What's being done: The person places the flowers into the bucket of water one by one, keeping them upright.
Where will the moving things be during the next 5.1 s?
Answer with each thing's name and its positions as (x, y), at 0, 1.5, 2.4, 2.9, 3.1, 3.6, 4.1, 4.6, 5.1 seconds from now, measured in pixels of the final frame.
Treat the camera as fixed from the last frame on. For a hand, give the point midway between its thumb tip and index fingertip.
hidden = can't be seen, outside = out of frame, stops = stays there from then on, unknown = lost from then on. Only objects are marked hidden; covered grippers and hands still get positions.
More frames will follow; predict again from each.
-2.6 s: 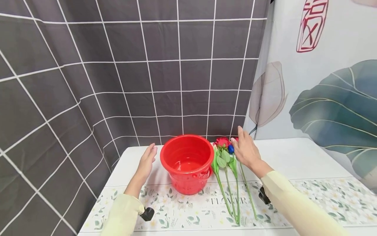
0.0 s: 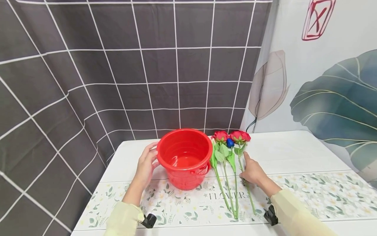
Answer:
red rose with green stem: (242, 168) (243, 165) (239, 145) (236, 138) (235, 131) (233, 119) (230, 109) (223, 100) (208, 106)
right hand: (247, 164) (246, 165) (242, 146) (239, 139) (237, 133) (234, 122) (229, 114) (221, 108) (208, 116)

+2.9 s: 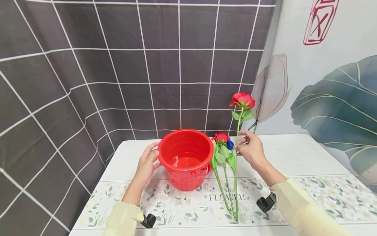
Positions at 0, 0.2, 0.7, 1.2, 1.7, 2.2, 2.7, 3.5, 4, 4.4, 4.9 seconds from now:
red rose with green stem: (237, 139) (237, 132) (235, 120) (231, 110) (225, 101) (210, 107) (201, 111) (189, 120) (177, 133) stops
right hand: (240, 140) (239, 135) (236, 124) (231, 115) (223, 109) (210, 117) (202, 124) (192, 134) (198, 138) (222, 133) (241, 150)

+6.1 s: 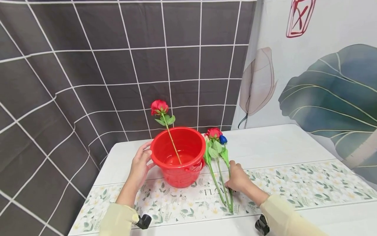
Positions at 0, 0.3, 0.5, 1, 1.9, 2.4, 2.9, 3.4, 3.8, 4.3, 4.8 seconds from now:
blue tulip with green stem: (229, 168) (229, 168) (229, 168) (232, 168) (239, 169) (239, 166) (241, 156) (242, 149) (239, 139) (232, 126) (224, 114)
right hand: (231, 174) (233, 176) (235, 175) (241, 173) (247, 175) (247, 172) (246, 162) (246, 155) (242, 147) (233, 136) (222, 126)

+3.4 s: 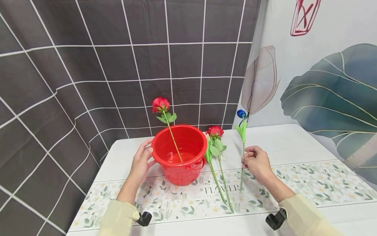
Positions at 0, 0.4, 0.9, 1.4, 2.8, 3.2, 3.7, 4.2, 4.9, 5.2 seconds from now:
blue tulip with green stem: (244, 148) (241, 138) (234, 125) (226, 112) (196, 114) (187, 120) (181, 132) stops
right hand: (248, 154) (244, 146) (235, 135) (224, 125) (197, 131) (192, 140) (192, 141) (217, 131) (227, 149) (228, 156)

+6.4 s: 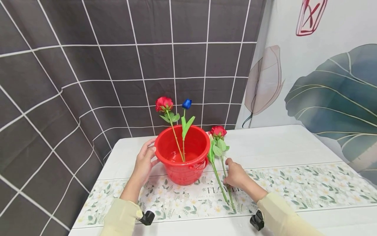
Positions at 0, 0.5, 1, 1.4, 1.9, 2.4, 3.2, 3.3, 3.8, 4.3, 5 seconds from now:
red rose with green stem: (224, 165) (224, 165) (226, 164) (227, 164) (228, 161) (231, 151) (234, 132) (234, 131) (233, 123) (232, 117) (231, 106)
right hand: (228, 173) (228, 176) (233, 173) (233, 174) (233, 170) (235, 162) (234, 150) (233, 148) (231, 142) (229, 139) (227, 130)

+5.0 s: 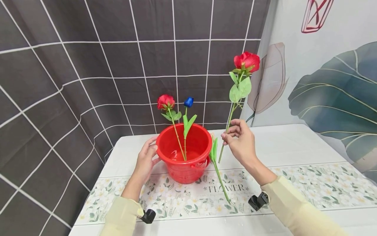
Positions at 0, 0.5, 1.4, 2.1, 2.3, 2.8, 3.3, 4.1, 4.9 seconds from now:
red rose with green stem: (233, 105) (234, 95) (222, 98) (206, 105) (200, 107) (194, 124) stops
right hand: (229, 129) (225, 120) (214, 121) (204, 130) (200, 132) (200, 139) (217, 132) (222, 155) (220, 170)

